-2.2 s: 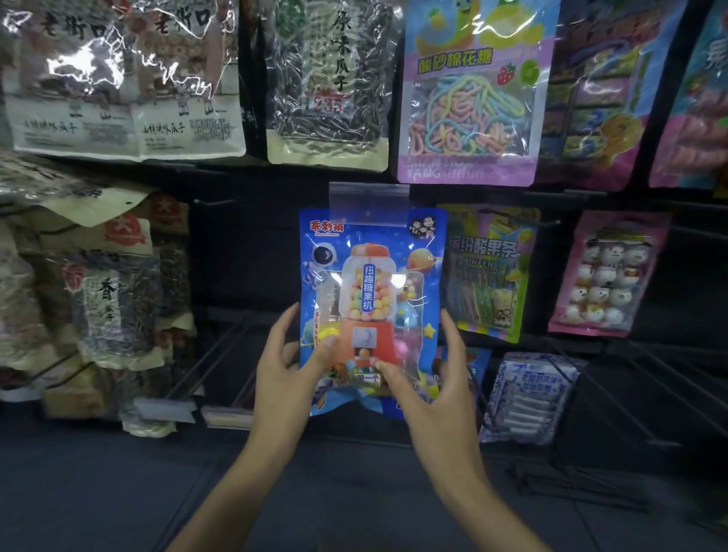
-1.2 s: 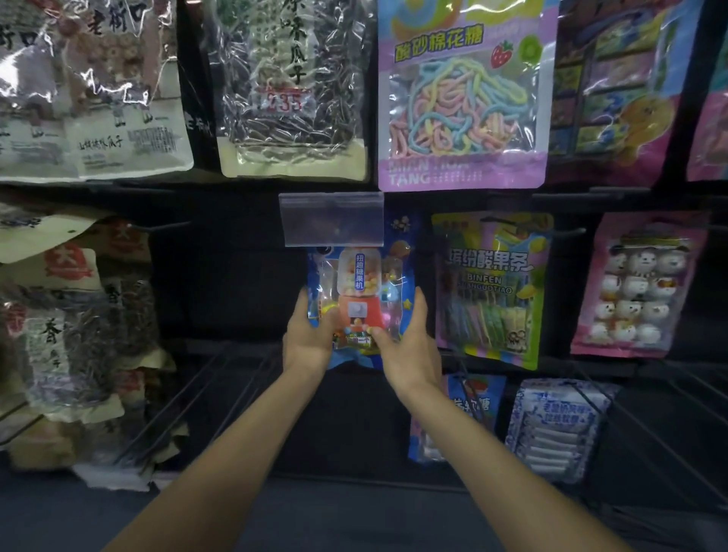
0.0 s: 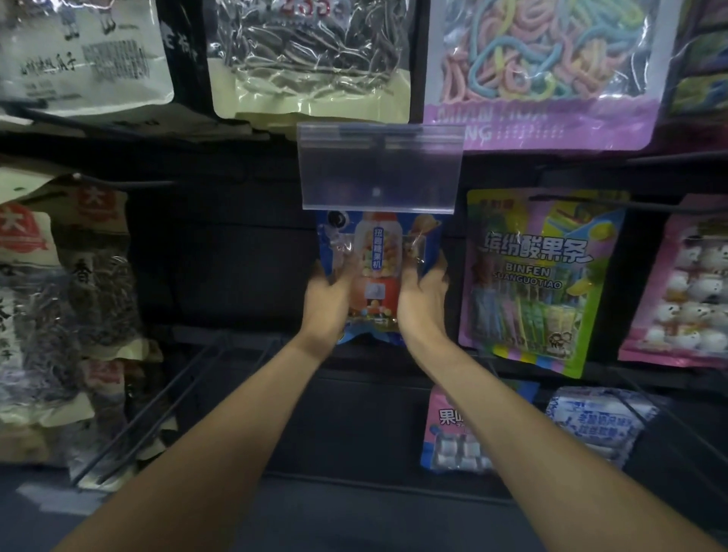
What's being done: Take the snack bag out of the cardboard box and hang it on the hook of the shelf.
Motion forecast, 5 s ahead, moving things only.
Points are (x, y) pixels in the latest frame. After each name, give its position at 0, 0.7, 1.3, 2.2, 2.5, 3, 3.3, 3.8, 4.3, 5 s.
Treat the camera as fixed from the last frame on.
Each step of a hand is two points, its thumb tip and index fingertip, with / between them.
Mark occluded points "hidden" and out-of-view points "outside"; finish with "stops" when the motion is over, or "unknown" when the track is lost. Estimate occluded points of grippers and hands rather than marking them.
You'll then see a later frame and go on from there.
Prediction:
left hand: (357, 258)/(363, 264) (367, 290)/(336, 270) (372, 358)/(353, 318) outside outside outside outside outside outside outside
right hand: (414, 259)/(443, 247) (391, 284)/(444, 251) (406, 339)/(436, 284) outside outside outside outside outside outside outside

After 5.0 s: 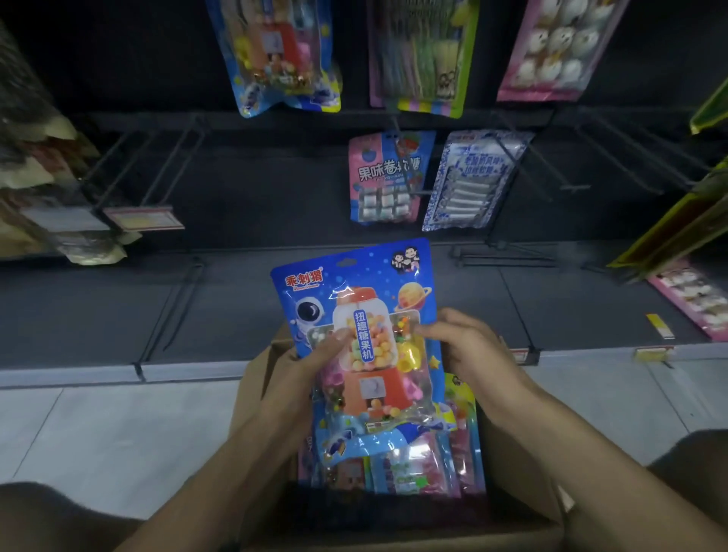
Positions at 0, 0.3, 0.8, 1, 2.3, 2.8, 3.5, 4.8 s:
blue gumball-machine candy bag: (366, 353) (397, 320) (438, 253) (436, 193) (324, 91) (238, 58) (238, 53) (250, 41)
left hand: (349, 337)/(351, 332) (377, 298)/(374, 296) (334, 233)/(328, 202) (271, 117)/(266, 47) outside outside outside (229, 84)/outside
right hand: (413, 329)/(409, 330) (424, 293)/(417, 283) (465, 230)/(457, 222) (463, 159)/(458, 158) (357, 5)/(359, 20) outside outside outside

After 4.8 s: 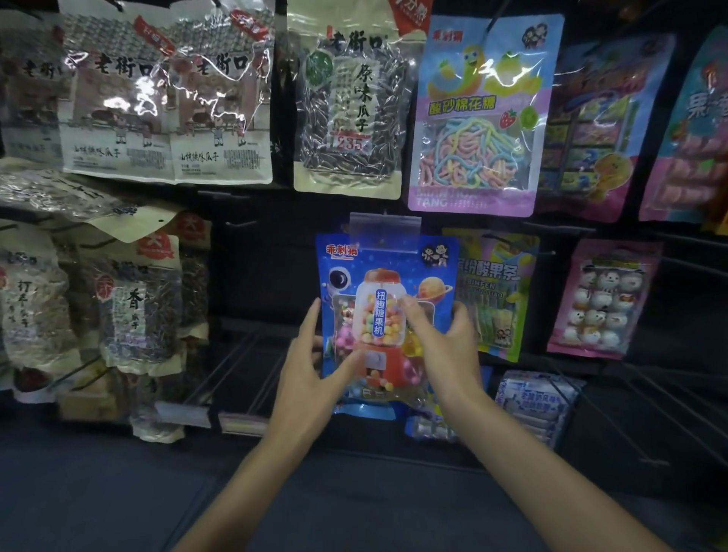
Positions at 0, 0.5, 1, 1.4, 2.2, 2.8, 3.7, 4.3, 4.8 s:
blue gumball-machine candy bag: (383, 324) (380, 323) (380, 302) (376, 295) (380, 290) stops
left hand: (365, 351)/(322, 296) (360, 358)/(316, 297) (366, 315)/(332, 274) (369, 299)/(340, 272) (363, 284)/(340, 273) (361, 276)/(335, 263) (370, 295)/(345, 283) (354, 338)/(362, 291) (358, 342)/(362, 300)
right hand: (408, 292)/(423, 296) (404, 334)/(448, 308) (404, 304)/(434, 282) (396, 291)/(424, 272) (397, 280)/(435, 274) (384, 279)/(423, 267) (378, 290)/(421, 274) (394, 346)/(385, 293) (391, 341)/(382, 294)

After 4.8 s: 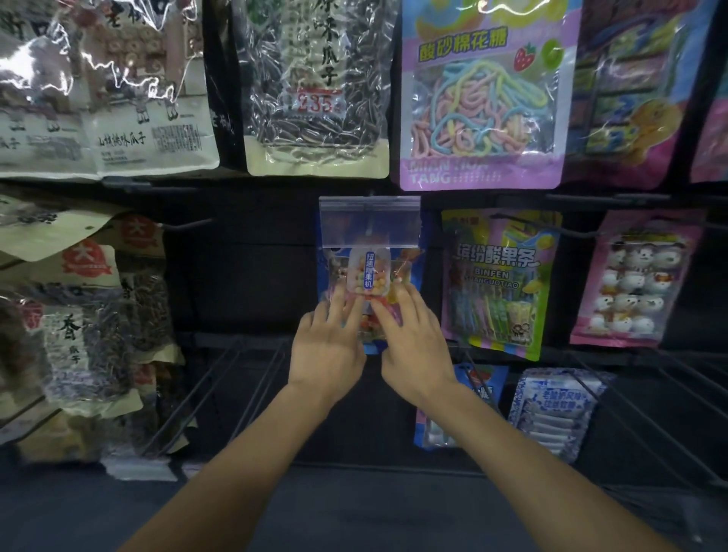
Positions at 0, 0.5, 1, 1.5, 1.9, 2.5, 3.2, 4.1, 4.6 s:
blue gumball-machine candy bag: (369, 285) (369, 307) stops
left hand: (352, 353)/(353, 303) (375, 404)/(354, 342) outside outside outside outside outside outside outside
right hand: (391, 350)/(377, 295) (381, 392)/(395, 313) outside outside outside outside outside outside outside

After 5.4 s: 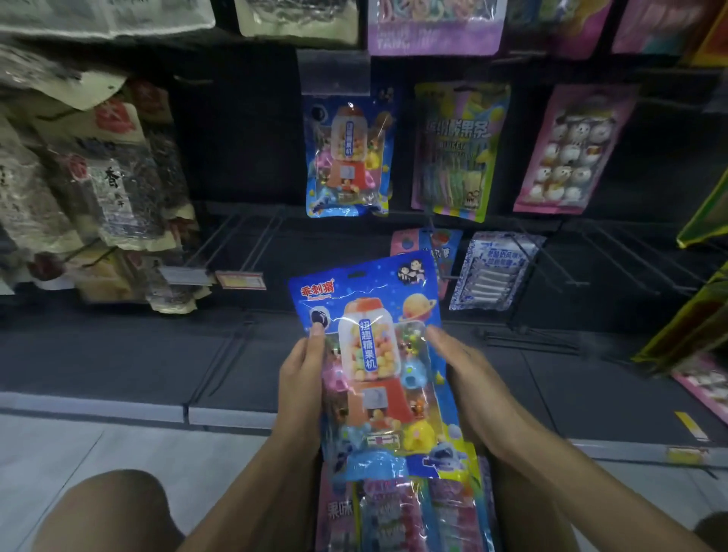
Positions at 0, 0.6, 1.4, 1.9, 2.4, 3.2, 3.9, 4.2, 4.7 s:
blue gumball-machine candy bag: (378, 370) (383, 298) (349, 215) (343, 186) (341, 187) (336, 174) (341, 166) (345, 159) (347, 155)
clear plastic price tag holder: (334, 72) (334, 72) (344, 46) (345, 48) (346, 52) (337, 78) stops
left hand: (324, 324)/(340, 344) (304, 223)/(292, 189) (323, 42)/(334, 47) (324, 44)/(336, 54) (325, 43)/(335, 53) (316, 171)/(288, 148) (310, 160)/(290, 133) (316, 147)/(297, 126) (325, 158)/(306, 137)
right hand: (423, 332)/(396, 331) (400, 265)/(399, 268) (360, 166)/(367, 179) (357, 135)/(365, 155) (357, 142)/(363, 156) (353, 148)/(365, 158) (371, 161)/(383, 160) (372, 150)/(384, 153) (373, 153)/(389, 148)

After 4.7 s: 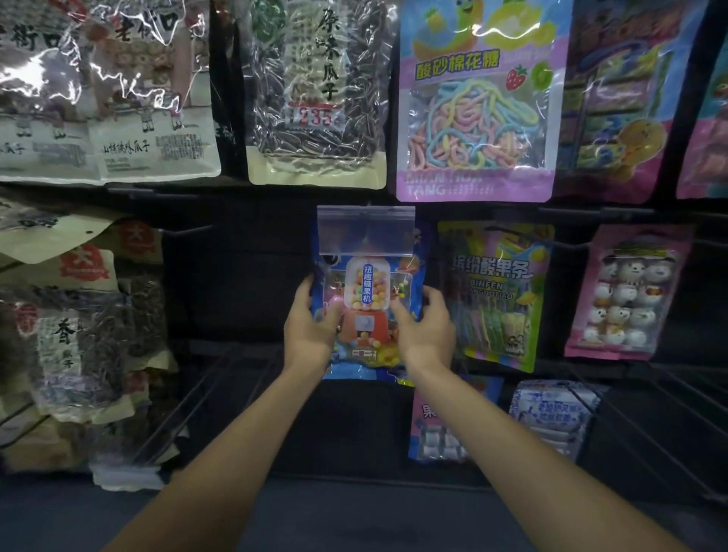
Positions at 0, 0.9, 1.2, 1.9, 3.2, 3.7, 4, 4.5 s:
blue gumball-machine candy bag: (366, 302) (374, 297) (375, 299) (400, 533) stops
left hand: (338, 301)/(316, 276) (364, 318)/(316, 280) (353, 353)/(338, 296) (356, 409)/(347, 345) outside outside outside outside
right hand: (397, 297)/(415, 290) (388, 317)/(433, 277) (401, 352)/(389, 295) (388, 389)/(376, 333) outside outside outside outside

